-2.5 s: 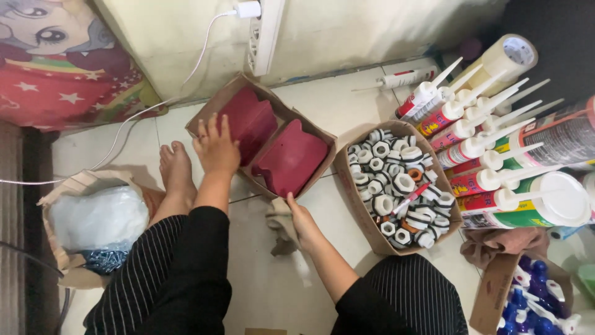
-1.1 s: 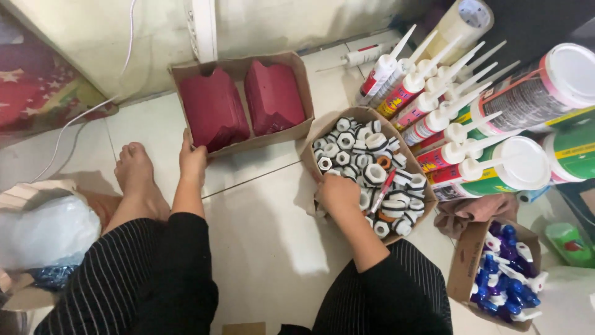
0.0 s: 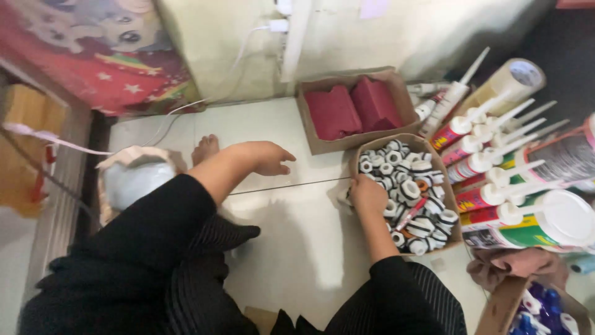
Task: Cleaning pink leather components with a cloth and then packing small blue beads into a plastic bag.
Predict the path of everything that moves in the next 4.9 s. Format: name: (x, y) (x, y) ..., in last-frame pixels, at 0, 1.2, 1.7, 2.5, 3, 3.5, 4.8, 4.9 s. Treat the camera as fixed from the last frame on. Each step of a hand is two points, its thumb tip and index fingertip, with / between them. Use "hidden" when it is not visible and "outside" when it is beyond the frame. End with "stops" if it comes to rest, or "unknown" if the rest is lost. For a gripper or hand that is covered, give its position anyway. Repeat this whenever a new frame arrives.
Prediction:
beige cleaning cloth: (345, 197) (139, 192) (150, 186) (184, 196) (238, 186) (297, 223) (313, 273) (314, 276)
torn carton of small blue beads: (138, 184) (104, 193) (116, 185) (139, 191) (181, 168) (261, 176) (294, 212) (294, 217)
left hand: (285, 167)/(288, 158) (109, 227)/(98, 237) (99, 205)/(93, 210) (130, 206)/(99, 211) (162, 201)/(153, 186) (241, 190)/(229, 171) (261, 235)/(253, 212) (258, 241)/(252, 218)
right hand: (355, 181)/(358, 183) (120, 166)/(144, 148) (149, 159)/(160, 142) (187, 179)/(192, 183) (233, 159)/(241, 163) (302, 191)/(309, 193) (326, 243)/(330, 246) (326, 244)/(329, 248)

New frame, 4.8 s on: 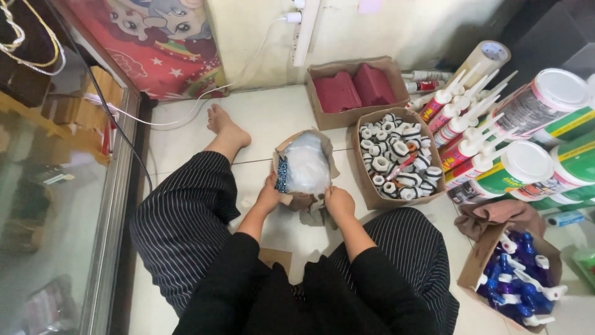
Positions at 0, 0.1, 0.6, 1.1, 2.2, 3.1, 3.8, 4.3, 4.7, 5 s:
beige cleaning cloth: (318, 214) (318, 217) (339, 210) (338, 156) stops
torn carton of small blue beads: (304, 169) (304, 172) (297, 179) (295, 159) stops
bunch of clear plastic bags: (307, 164) (307, 164) (307, 164) (304, 170) (301, 164) (301, 164) (303, 164) (338, 145) (343, 207) (341, 202)
small clear plastic bag: hidden hidden hidden hidden (305, 168) (295, 178) (266, 147) (270, 144) (269, 143) (277, 136)
left hand: (277, 193)/(271, 176) (275, 196)/(270, 179) (274, 187)/(264, 171) (295, 187)/(302, 183) (274, 161)/(277, 156) (288, 177)/(285, 171) (270, 147)/(263, 147) (269, 144)/(261, 144) (270, 146)/(263, 147) (280, 141)/(273, 140)
right hand: (328, 188)/(331, 194) (328, 189)/(331, 196) (332, 199)/(342, 197) (316, 198)/(307, 173) (334, 171)/(334, 170) (301, 184)/(306, 180) (296, 186)/(315, 158) (347, 163)/(357, 144) (353, 210)/(359, 194) (347, 203)/(362, 182)

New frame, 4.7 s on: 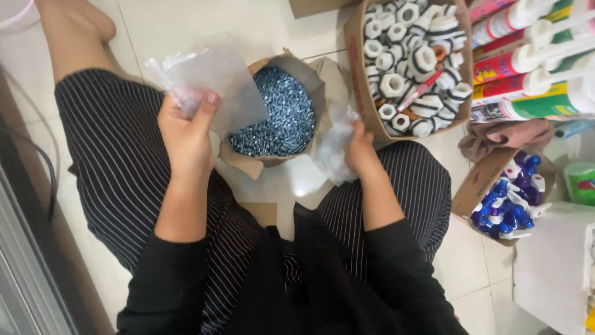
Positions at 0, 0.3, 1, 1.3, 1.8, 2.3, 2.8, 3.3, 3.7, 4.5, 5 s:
small clear plastic bag: (214, 86) (226, 76) (298, 35) (289, 43) (272, 58) (281, 84) (287, 80) (267, 60) (267, 58) (266, 73) (272, 60)
left hand: (216, 94)/(203, 95) (235, 86)/(220, 83) (283, 22)/(296, 13) (275, 36)/(284, 34) (281, 59)/(271, 42) (291, 92)/(277, 75) (289, 89)/(279, 73) (250, 51)/(253, 39) (253, 45)/(256, 32) (248, 54)/(260, 59) (253, 50)/(264, 43)
right hand: (347, 149)/(354, 124) (342, 146)/(363, 113) (267, 141)/(268, 92) (278, 127)/(277, 86) (291, 109)/(288, 104) (323, 84)/(326, 78) (334, 88)/(328, 64) (281, 107)/(280, 94) (282, 107)/(277, 86) (315, 81)/(314, 64) (287, 41)/(286, 30)

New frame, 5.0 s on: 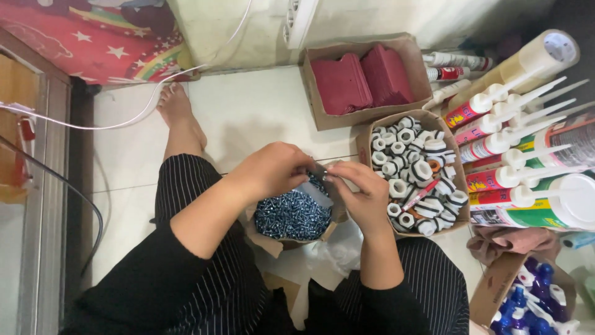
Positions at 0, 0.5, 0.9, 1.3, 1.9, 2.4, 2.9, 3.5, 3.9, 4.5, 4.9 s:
left hand: (301, 180)/(308, 174) (302, 179)/(304, 177) (304, 182)/(304, 181) (299, 173)/(305, 172) (295, 177)/(304, 176) (311, 196)/(321, 188) (304, 192)/(315, 178) (296, 186)/(307, 175) (298, 185)/(311, 175) (302, 191)/(318, 180) (303, 193)/(318, 182)
right hand: (327, 176)/(327, 172) (326, 184)/(323, 183) (319, 187)/(326, 185) (346, 180)/(341, 179) (314, 209)/(312, 205) (336, 191)/(339, 185) (347, 179)/(353, 162) (311, 222)/(310, 210) (323, 215)/(320, 207) (328, 190)/(331, 182) (324, 191)/(328, 184)

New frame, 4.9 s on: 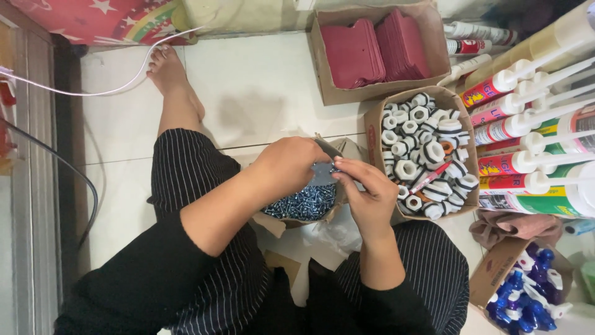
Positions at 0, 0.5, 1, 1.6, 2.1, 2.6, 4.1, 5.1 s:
small clear plastic bag: (322, 174) (321, 176) (319, 175) (319, 167) (316, 164) (316, 161) (317, 171) (317, 175)
left hand: (309, 171)/(325, 159) (309, 172)/(324, 160) (308, 172)/(321, 163) (301, 162)/(319, 151) (296, 160)/(313, 149) (296, 159)/(314, 149) (306, 165)/(316, 158) (306, 165)/(313, 164)
right hand: (332, 170)/(337, 162) (328, 171)/(332, 164) (321, 174)/(324, 168) (325, 180)/(327, 170) (311, 202)/(314, 191) (326, 171)/(323, 168) (317, 169)/(322, 153) (335, 166)/(319, 141)

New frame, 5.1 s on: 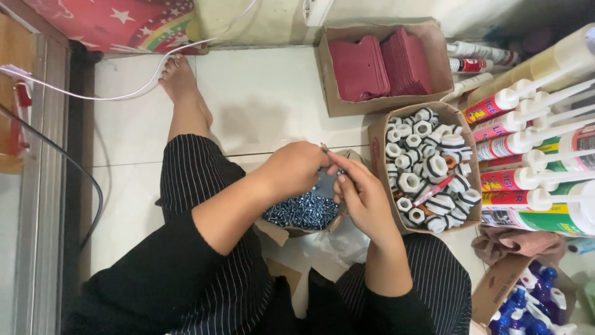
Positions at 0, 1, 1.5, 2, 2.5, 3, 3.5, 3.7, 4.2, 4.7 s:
small clear plastic bag: (324, 183) (324, 178) (324, 174) (320, 182) (321, 180) (325, 179) (325, 183) (323, 185) (315, 166) (313, 161)
left hand: (314, 174)/(321, 173) (312, 172)/(320, 166) (310, 166)/(322, 162) (309, 164)/(325, 164) (311, 167)/(328, 165) (315, 165)/(335, 161) (317, 169)/(338, 168) (315, 166)/(330, 172) (303, 162)/(311, 162) (295, 152)/(310, 153)
right hand: (342, 175)/(328, 151) (355, 178)/(340, 177) (349, 172)/(344, 155) (301, 216)/(317, 198) (318, 204)/(321, 194) (348, 187)/(351, 167) (338, 184)/(345, 170) (324, 184)/(332, 171) (298, 211)/(309, 185) (314, 198)/(309, 190)

